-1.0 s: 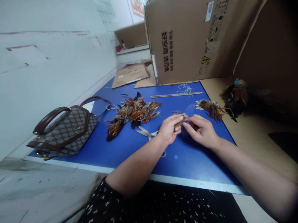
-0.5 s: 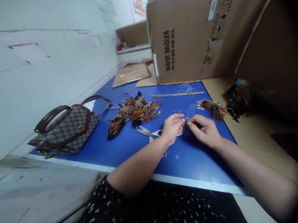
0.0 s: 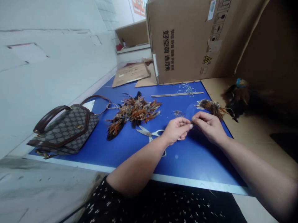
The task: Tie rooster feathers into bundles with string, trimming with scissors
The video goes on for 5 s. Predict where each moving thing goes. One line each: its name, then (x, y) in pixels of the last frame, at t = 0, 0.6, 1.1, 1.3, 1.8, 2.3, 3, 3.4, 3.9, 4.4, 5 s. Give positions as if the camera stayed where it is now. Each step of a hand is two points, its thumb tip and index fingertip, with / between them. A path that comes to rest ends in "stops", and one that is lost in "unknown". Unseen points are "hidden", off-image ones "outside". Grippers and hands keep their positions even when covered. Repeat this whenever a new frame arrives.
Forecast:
small brown feather bundle: (189, 125) (187, 122) (187, 121) (187, 121) (189, 123) (182, 123) (187, 124) (187, 126) (188, 129) (186, 125) (181, 127)
left hand: (196, 126)/(190, 124) (190, 121)/(185, 122) (188, 119)/(184, 121) (188, 118)/(184, 120) (191, 120)/(188, 121) (185, 116)/(181, 117) (189, 120)/(184, 121) (190, 122)/(184, 119) (193, 126)/(188, 125) (190, 121)/(185, 121) (189, 122)/(184, 122)
right hand: (193, 119)/(194, 124) (191, 118)/(190, 120) (189, 119)/(192, 123) (189, 118)/(192, 123) (189, 121)/(193, 122) (185, 125)/(186, 129) (191, 119)/(192, 123) (191, 120)/(193, 124) (191, 123)/(193, 126) (194, 116)/(193, 118) (189, 121)/(190, 123)

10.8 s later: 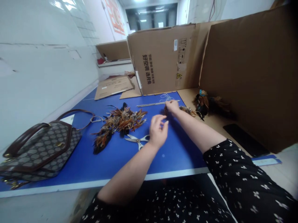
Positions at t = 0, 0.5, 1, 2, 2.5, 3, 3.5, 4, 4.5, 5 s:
small brown feather bundle: (166, 110) hidden hidden hidden (169, 108) (163, 116) (160, 128) (156, 125) (148, 120) (153, 126)
thin length of string: hidden hidden hidden hidden hidden hidden hidden (154, 116) (156, 115) (159, 121)
left hand: (168, 123)/(167, 119) (209, 149)/(204, 146) (226, 190)/(219, 179) (203, 123)/(198, 126) (178, 125)/(175, 127) (161, 121)/(160, 115) (159, 120)/(159, 120) (151, 117)/(150, 117) (144, 114)/(144, 115) (153, 117)/(152, 119)

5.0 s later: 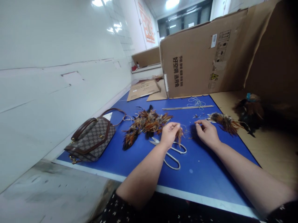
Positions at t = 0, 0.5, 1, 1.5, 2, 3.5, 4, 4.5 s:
small brown feather bundle: (180, 133) (177, 133) (172, 128) (167, 123) (158, 122) (168, 124) stops
white-handled scissors: (168, 149) (168, 149) (167, 149) (173, 146) (183, 137) (182, 133) stops
thin length of string: (187, 128) (186, 129) (186, 132) (183, 131) (175, 130) hidden hidden hidden
left hand: (181, 124)/(179, 126) (179, 123)/(177, 125) (172, 119)/(171, 121) (166, 116)/(165, 118) (156, 113)/(156, 116) (168, 118)/(167, 118) stops
right hand: (197, 124)/(195, 124) (193, 128)/(194, 132) (171, 158)/(172, 154) (182, 154)/(183, 151) (191, 144)/(189, 140) (185, 132)/(179, 143) stops

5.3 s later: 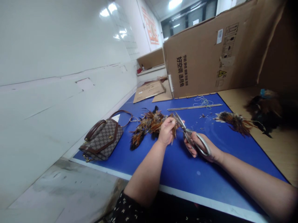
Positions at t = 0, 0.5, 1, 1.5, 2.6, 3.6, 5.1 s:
small brown feather bundle: (175, 128) (175, 129) (175, 130) (172, 127) (170, 125) (169, 124) hidden
white-handled scissors: (187, 132) (187, 132) (186, 132) (189, 132) (180, 149) stops
left hand: (176, 121)/(176, 122) (177, 121)/(176, 124) (177, 121)/(176, 124) (172, 118)/(172, 121) (169, 117)/(170, 119) (166, 116)/(168, 119) (181, 123)/(181, 122)
right hand: (192, 133)/(186, 142) (191, 133)/(186, 143) (191, 133)/(186, 143) (188, 140)/(195, 143) (189, 155)/(190, 152) (193, 128)/(194, 133) (218, 131)/(213, 125)

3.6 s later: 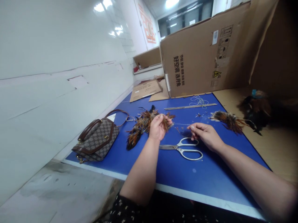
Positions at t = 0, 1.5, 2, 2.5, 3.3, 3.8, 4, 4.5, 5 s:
thin length of string: (181, 125) (179, 130) (183, 129) (180, 130) (206, 144) (217, 159) stops
tan and dark feather bundle: hidden hidden hidden hidden (216, 118) (222, 118) (222, 118) (206, 115) (208, 119)
left hand: (163, 115)/(165, 118) (177, 122)/(178, 122) (178, 127)/(178, 122) (169, 123)/(170, 120) (189, 135)/(192, 130) (188, 134)/(192, 130) (189, 135)/(192, 131) (189, 129)/(190, 131) (193, 131)/(192, 130)
right hand: (189, 127)/(190, 132) (212, 129)/(208, 124) (196, 135)/(191, 131) (201, 137)/(197, 132) (220, 149)/(229, 156) (228, 120)/(237, 124) (230, 119)/(234, 120) (204, 117)/(210, 117) (205, 123)/(212, 123)

